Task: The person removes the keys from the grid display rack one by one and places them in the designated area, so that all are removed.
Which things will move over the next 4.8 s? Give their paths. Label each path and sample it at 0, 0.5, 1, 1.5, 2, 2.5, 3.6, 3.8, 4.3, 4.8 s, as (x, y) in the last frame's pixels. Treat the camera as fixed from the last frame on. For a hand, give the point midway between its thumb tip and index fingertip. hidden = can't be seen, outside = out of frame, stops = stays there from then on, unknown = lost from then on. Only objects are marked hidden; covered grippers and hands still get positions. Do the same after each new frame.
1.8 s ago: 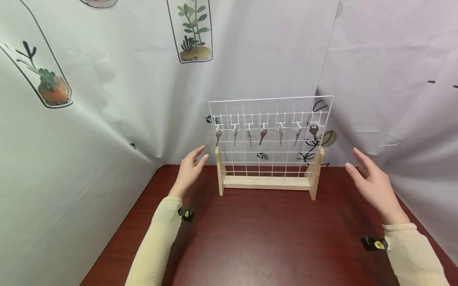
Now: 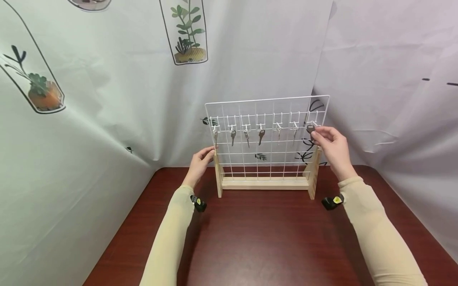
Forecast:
silver key: (311, 130) (310, 130) (310, 131) (314, 133) (318, 135) (320, 135) (297, 181) (286, 189) (262, 205) (244, 217)
right hand: (312, 131) (311, 130) (312, 128) (316, 129) (320, 129) (321, 127) (293, 175) (283, 184) (260, 200) (242, 215)

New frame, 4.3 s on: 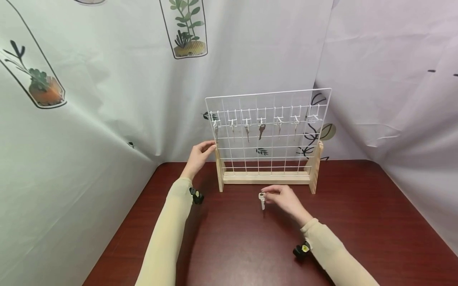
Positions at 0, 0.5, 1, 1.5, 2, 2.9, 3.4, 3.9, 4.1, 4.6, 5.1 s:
silver key: (262, 199) (245, 211) (244, 219) stops
right hand: (261, 195) (242, 209) (238, 215) (241, 216) (242, 217) (242, 216) (251, 210) (267, 196) (276, 181) (298, 146) (298, 127)

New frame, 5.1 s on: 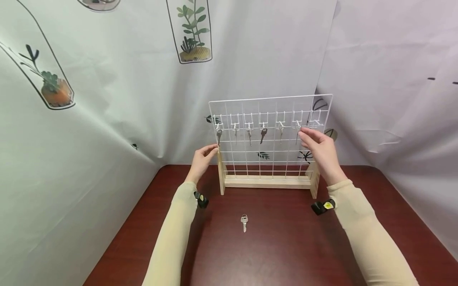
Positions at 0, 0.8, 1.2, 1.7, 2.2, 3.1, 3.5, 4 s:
silver key: (298, 133) (295, 133) (294, 134) (296, 136) (299, 137) (283, 164) (274, 176) (264, 191)
right hand: (299, 131) (295, 127) (294, 129) (295, 129) (297, 129) (281, 158) (274, 172) (264, 186)

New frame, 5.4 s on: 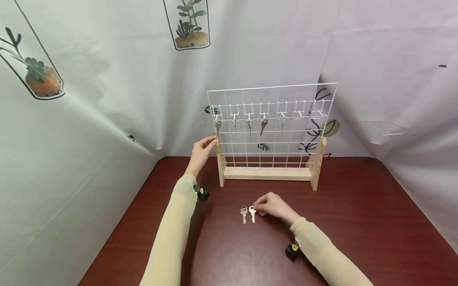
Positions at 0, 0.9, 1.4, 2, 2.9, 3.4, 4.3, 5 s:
right hand: (251, 211) (251, 211) (251, 211) (249, 211) (249, 210) (261, 200) (286, 141) (282, 124)

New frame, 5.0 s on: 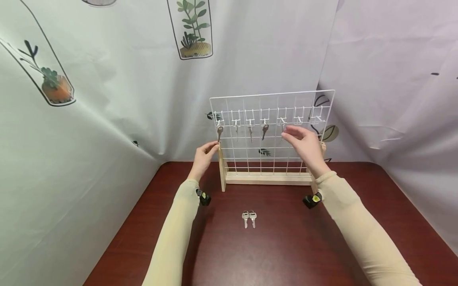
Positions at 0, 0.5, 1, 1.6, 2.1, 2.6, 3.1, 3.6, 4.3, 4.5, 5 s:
silver key: (283, 129) (282, 130) (281, 131) (283, 132) (283, 136) (281, 149) (276, 168) (271, 189) (264, 207) (263, 211) (260, 217)
right hand: (282, 129) (279, 127) (281, 127) (283, 127) (283, 130) (280, 144) (275, 163) (269, 185) (261, 204) (259, 209) (258, 215)

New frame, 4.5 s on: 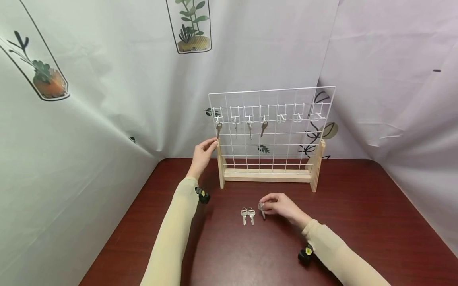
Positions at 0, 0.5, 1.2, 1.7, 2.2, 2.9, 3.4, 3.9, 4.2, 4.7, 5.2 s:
right hand: (258, 206) (257, 212) (258, 211) (257, 210) (255, 210) (255, 210) (258, 207) (265, 190) (270, 173) (273, 146) (269, 135)

